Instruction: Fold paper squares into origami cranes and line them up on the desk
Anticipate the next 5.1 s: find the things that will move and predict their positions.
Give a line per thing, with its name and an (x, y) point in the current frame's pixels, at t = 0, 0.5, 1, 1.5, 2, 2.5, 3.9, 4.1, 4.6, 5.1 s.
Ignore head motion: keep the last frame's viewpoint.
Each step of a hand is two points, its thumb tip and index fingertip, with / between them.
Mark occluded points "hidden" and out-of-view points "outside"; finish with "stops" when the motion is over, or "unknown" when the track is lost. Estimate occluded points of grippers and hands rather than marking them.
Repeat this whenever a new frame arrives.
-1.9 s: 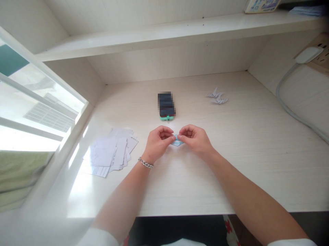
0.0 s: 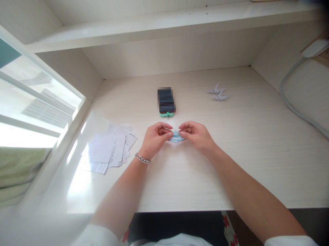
blue and white folded origami paper: (176, 137) (174, 128) (177, 130) (174, 134) (174, 126) (174, 131) stops
left hand: (174, 134)/(172, 130) (173, 128)/(170, 126) (175, 132)/(176, 127) (176, 132)/(175, 131) (175, 124)/(174, 122) (173, 128)/(174, 126) (174, 129)/(172, 126) stops
right hand: (179, 133)/(180, 129) (179, 130)/(175, 127) (178, 129)/(177, 129) (176, 133)/(175, 132) (173, 124)/(173, 124) (176, 128)/(175, 126) (178, 129)/(175, 127) (177, 128)/(174, 127) (177, 129)/(176, 132) (176, 130)/(175, 132)

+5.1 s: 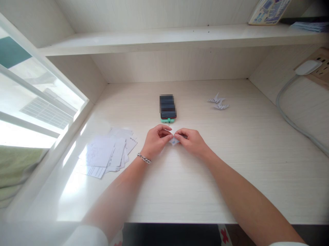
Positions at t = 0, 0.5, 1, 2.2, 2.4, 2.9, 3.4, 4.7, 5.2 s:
left hand: (173, 136)/(171, 131) (172, 135)/(168, 130) (173, 137)/(170, 132) (171, 134)/(166, 128) (170, 131)/(166, 126) (173, 133)/(169, 126) (174, 133)/(173, 133) (175, 134)/(173, 129) (175, 134)/(174, 130)
right hand: (177, 136)/(175, 139) (179, 135)/(177, 137) (177, 137)/(175, 139) (178, 134)/(177, 137) (179, 134)/(177, 136) (177, 135)/(177, 138) (176, 134)/(175, 135) (178, 132)/(175, 129) (178, 133)/(175, 129)

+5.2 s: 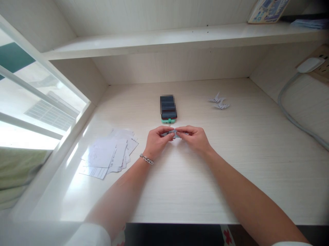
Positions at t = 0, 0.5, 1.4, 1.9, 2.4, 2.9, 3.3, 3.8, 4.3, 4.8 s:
right hand: (179, 133)/(176, 129) (178, 136)/(176, 134) (177, 135)/(177, 133) (177, 135)/(177, 132) (177, 134)/(178, 133) (177, 135)/(180, 133) (177, 135)/(181, 134) (177, 135)/(179, 133) (175, 137)/(178, 134) (176, 136)/(182, 134)

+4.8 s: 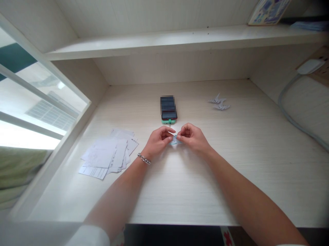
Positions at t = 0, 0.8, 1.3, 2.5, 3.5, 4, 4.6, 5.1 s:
blue and white folded origami paper: (175, 139) (175, 140) (175, 139) (177, 138) (175, 132) (175, 134) (176, 135) (176, 138)
left hand: (174, 139)/(175, 133) (176, 138)/(172, 133) (175, 137)/(172, 133) (175, 137)/(174, 134) (173, 132)/(176, 130) (172, 132)/(172, 129) (176, 135)/(175, 134) (175, 138)/(175, 135)
right hand: (177, 137)/(182, 134) (177, 137)/(181, 135) (178, 136)/(181, 134) (179, 136)/(179, 132) (178, 130)/(172, 131) (177, 132)/(176, 133) (177, 135)/(176, 132) (177, 137)/(176, 135)

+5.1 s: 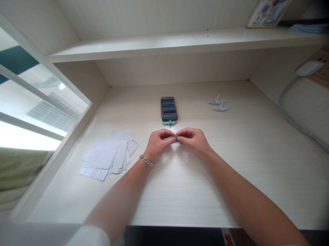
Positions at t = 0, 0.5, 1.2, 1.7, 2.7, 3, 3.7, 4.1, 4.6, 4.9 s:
left hand: (176, 139)/(176, 137) (177, 139)/(176, 138) (176, 138)/(176, 134) (176, 138)/(175, 134) (176, 138)/(172, 135) (176, 138)/(170, 135) (176, 138)/(174, 134) (175, 138)/(172, 134) (173, 136)/(170, 132) (172, 136)/(169, 131)

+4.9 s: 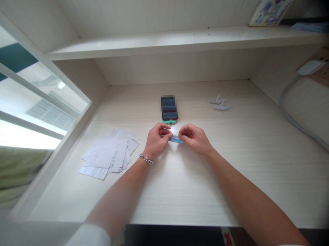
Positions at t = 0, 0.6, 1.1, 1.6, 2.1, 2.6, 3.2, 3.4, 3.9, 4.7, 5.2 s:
blue and white folded origami paper: (175, 137) (177, 133) (177, 134) (177, 130) (175, 130) stops
left hand: (173, 135)/(170, 130) (175, 132)/(170, 127) (178, 136)/(175, 128) (177, 134)/(175, 132) (177, 134)/(174, 133) (176, 134)/(174, 133) stops

